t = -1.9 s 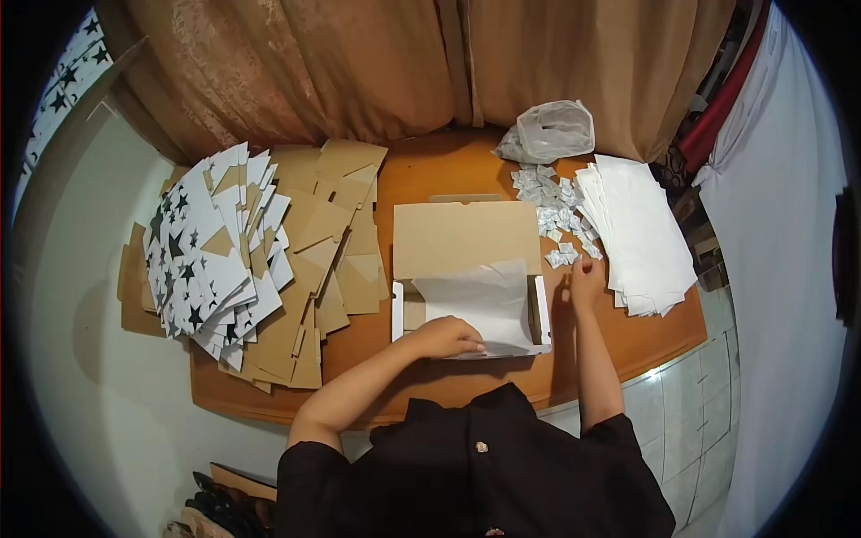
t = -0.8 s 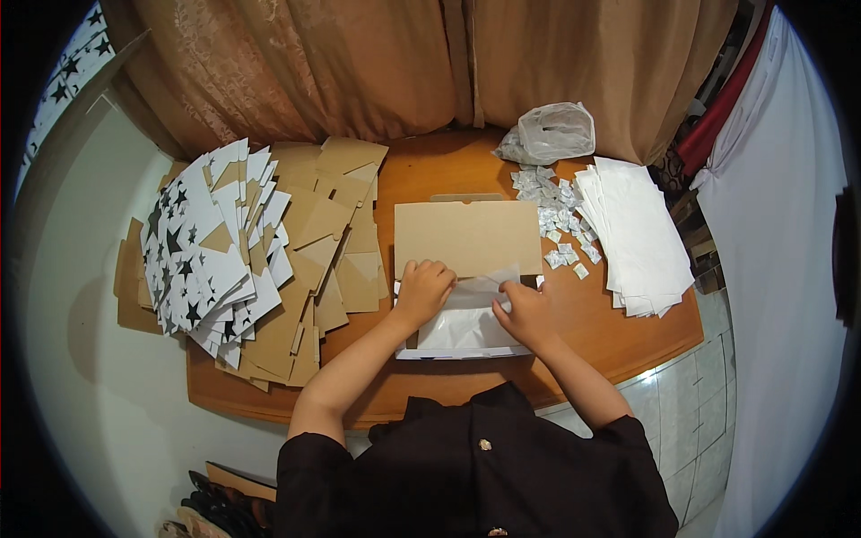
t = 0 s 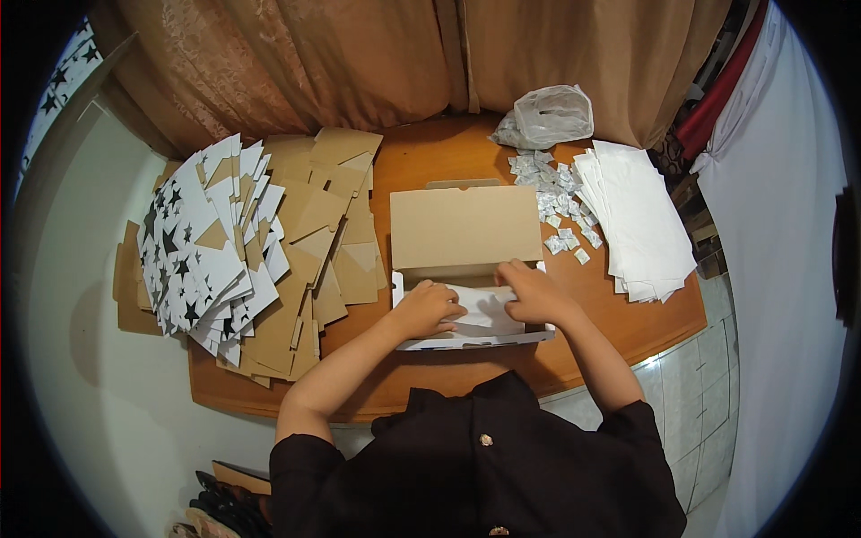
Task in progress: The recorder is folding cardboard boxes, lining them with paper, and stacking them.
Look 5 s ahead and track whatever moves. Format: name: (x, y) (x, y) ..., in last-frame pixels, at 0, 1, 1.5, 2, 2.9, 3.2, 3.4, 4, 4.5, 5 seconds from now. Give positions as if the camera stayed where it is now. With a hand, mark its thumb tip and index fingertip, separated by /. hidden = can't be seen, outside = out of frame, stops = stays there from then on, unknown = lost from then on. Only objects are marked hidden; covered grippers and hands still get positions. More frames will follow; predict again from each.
star-patterned cardboard box: (470, 273) (470, 273) (470, 273) (474, 264) (477, 267) (471, 267) (474, 265) (460, 295) stops
left hand: (454, 333)/(461, 314) (459, 292)/(457, 285) (438, 292)/(438, 288) (416, 289)/(409, 262) (427, 330)/(429, 320) (410, 313)/(411, 289) (415, 309)/(414, 288) (459, 351)/(457, 340) (453, 347)/(459, 343) (451, 343)/(445, 322)
right hand: (509, 305)/(501, 284) (508, 288)/(507, 282) (514, 287)/(516, 285) (503, 330)/(517, 332) (545, 306)/(554, 280) (531, 277)/(557, 241) (531, 230)/(554, 215) (501, 331)/(522, 298) (490, 335)/(493, 317) (493, 338)/(491, 323)

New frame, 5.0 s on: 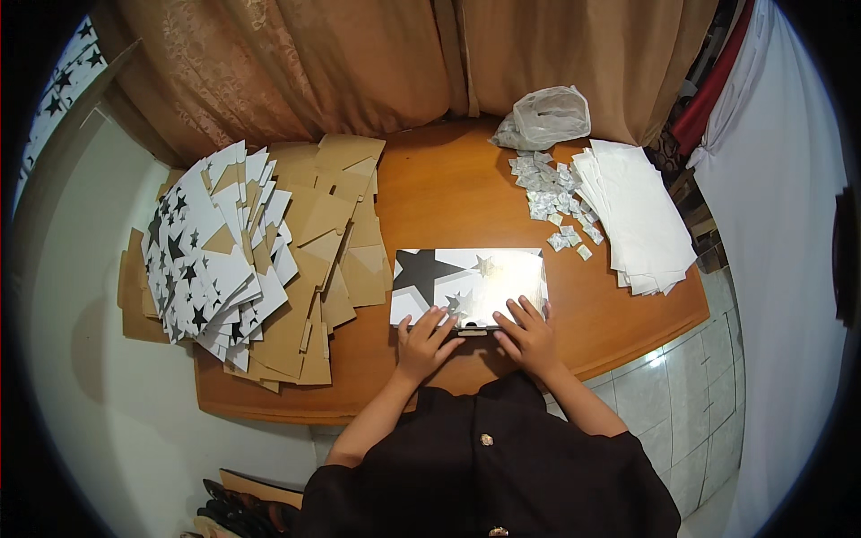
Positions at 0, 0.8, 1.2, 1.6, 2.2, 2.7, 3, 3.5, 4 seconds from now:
star-patterned cardboard box: (470, 289) (471, 283) (471, 282) (465, 280) (472, 299) (470, 299) (395, 233) hidden hidden
left hand: (459, 341)/(453, 321) (461, 326)/(458, 318) (462, 327)/(458, 317) (459, 326)/(457, 318) (439, 325)/(429, 313) (461, 352)/(427, 323) (398, 354)/(341, 298) unknown
right hand: (501, 335)/(498, 320) (485, 337)/(481, 328) (486, 326)/(485, 319) (493, 301)/(498, 285) (532, 319)/(546, 320) (519, 366)/(521, 312) (487, 355)/(502, 250) unknown

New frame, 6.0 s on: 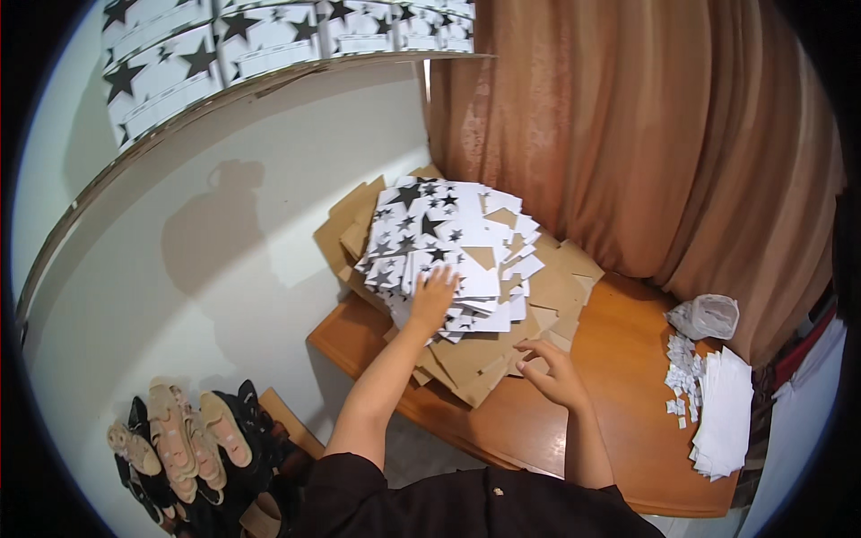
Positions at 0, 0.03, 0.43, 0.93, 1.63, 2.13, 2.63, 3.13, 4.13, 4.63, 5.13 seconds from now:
star-patterned cardboard box: (432, 242) (436, 242) (445, 231) (475, 207) (669, 369) (680, 372) (650, 348) (650, 380) (600, 407) (618, 406) (604, 416)
left hand: (449, 308)/(461, 278) (443, 303)/(456, 275) (438, 278)/(450, 266) (402, 237)/(397, 221) (673, 310)/(678, 303) (691, 325)/(683, 309) (595, 302)/(588, 292) (568, 326)/(582, 327) (599, 336)/(582, 348) (594, 333)/(601, 347) (603, 333)/(606, 343)
right hand: (524, 365)/(523, 347) (528, 368)/(526, 350) (560, 375)/(558, 360) (606, 360)/(613, 341) (684, 407)/(685, 402) (687, 415)/(686, 411) (706, 406)/(731, 403) (710, 400)/(698, 386) (622, 469)/(606, 470) (673, 441)/(669, 428) (662, 429)/(654, 423)

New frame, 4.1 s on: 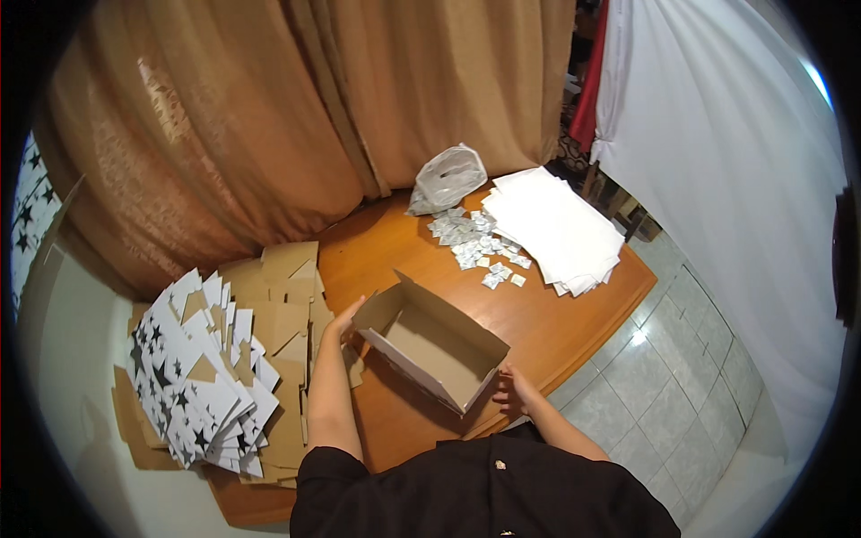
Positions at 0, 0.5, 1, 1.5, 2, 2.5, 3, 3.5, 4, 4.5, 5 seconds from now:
star-patterned cardboard box: (430, 343) (435, 345) (431, 368) (446, 363) (446, 379) (447, 371) (442, 372) (457, 370) (447, 379) (447, 383) (442, 389)
left hand: (361, 297)/(364, 315) (343, 317)/(366, 315) (339, 324)/(357, 321) (350, 333)/(369, 333) (345, 329)/(366, 338) (360, 352)/(371, 356) (327, 350)/(327, 344) (391, 343)/(380, 328) (428, 407)/(410, 381) (438, 426)/(423, 395) (423, 410)/(415, 393)
right hand: (510, 364)/(500, 373) (523, 314)/(507, 304) (502, 309)/(489, 310) (512, 306)/(497, 313) (510, 307)/(493, 312) (500, 315)/(498, 324) (521, 312)/(520, 292) (536, 358)/(523, 326) (513, 379)/(510, 343) (512, 364)/(503, 364) (488, 375)/(488, 338)

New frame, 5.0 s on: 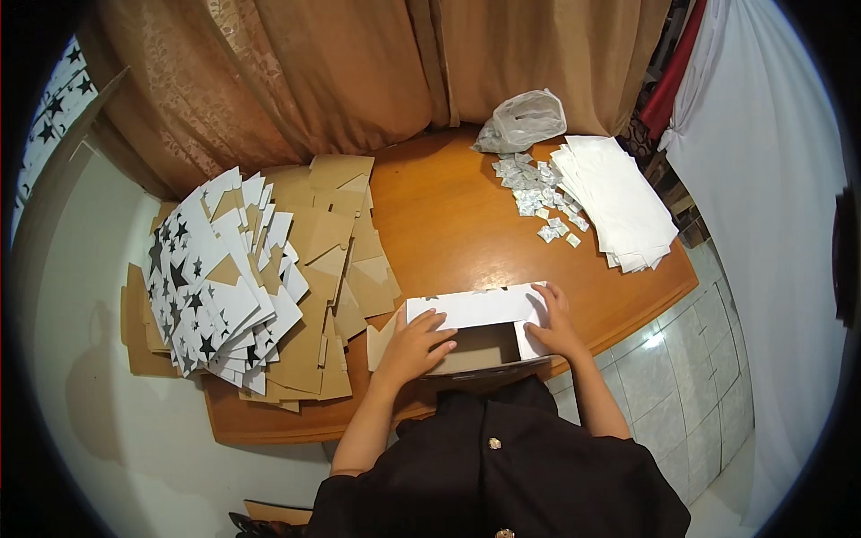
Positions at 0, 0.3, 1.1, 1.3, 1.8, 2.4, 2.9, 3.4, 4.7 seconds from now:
star-patterned cardboard box: (476, 334) (478, 339) (480, 330) (480, 331) (480, 331) (472, 331) (482, 274) (497, 299) (462, 301)
left hand: (455, 352)/(450, 332) (369, 331)/(353, 308) (409, 337)/(392, 318) (442, 372)/(429, 334) (450, 378)/(454, 348) (384, 346)/(401, 339) (471, 313)/(451, 268) (495, 348)/(512, 302) (409, 334)/(414, 306)
right hand: (526, 329)/(535, 291) (528, 333)/(540, 299) (544, 339)/(549, 322) (530, 347)/(524, 333) (518, 353)/(515, 337) (535, 327)/(542, 300) (496, 302)/(484, 295) (601, 291)/(582, 280) (516, 322)/(513, 289)

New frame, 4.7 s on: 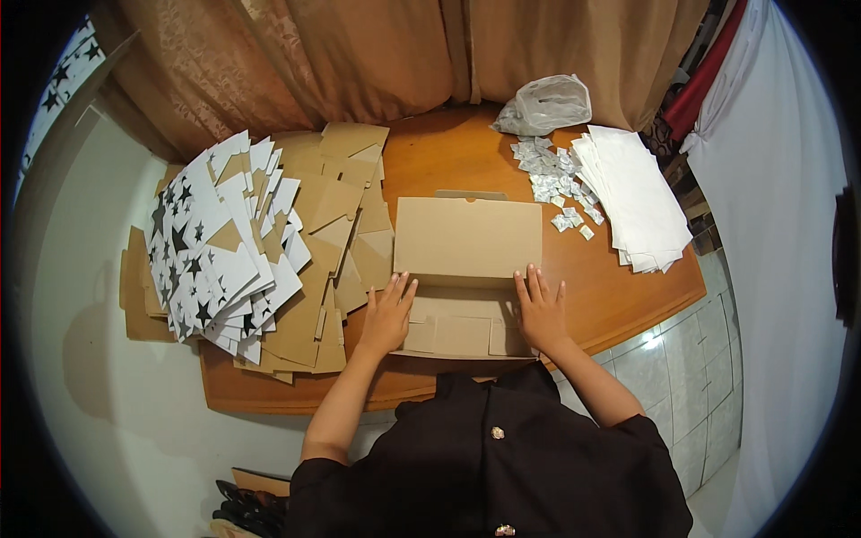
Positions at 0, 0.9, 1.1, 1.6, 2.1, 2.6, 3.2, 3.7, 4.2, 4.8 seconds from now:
star-patterned cardboard box: (467, 282) (465, 276) (468, 272) (471, 262) (487, 249) (497, 242) stops
white lining paper sheet: (640, 196) (640, 196) (640, 196) (640, 196) (640, 196) (644, 195) (622, 234) (532, 248) (500, 273) (489, 277)
left hand: (409, 312)/(416, 284) (434, 353)/(429, 327) (441, 345)/(433, 320) (443, 339)/(433, 329) (472, 333)/(458, 329) (489, 305)/(485, 299) (581, 267)/(588, 253) (460, 212)/(461, 215) (516, 306)/(520, 279) (501, 308)/(508, 285)
right hand: (520, 309)/(520, 276) (493, 344)/(500, 335) (492, 325)/(494, 320) (519, 342)/(516, 331) (584, 279)/(583, 270) (630, 252)/(629, 252) (664, 302)/(670, 272) (590, 265)/(579, 269) (546, 271)/(552, 267) (556, 239)/(556, 225)

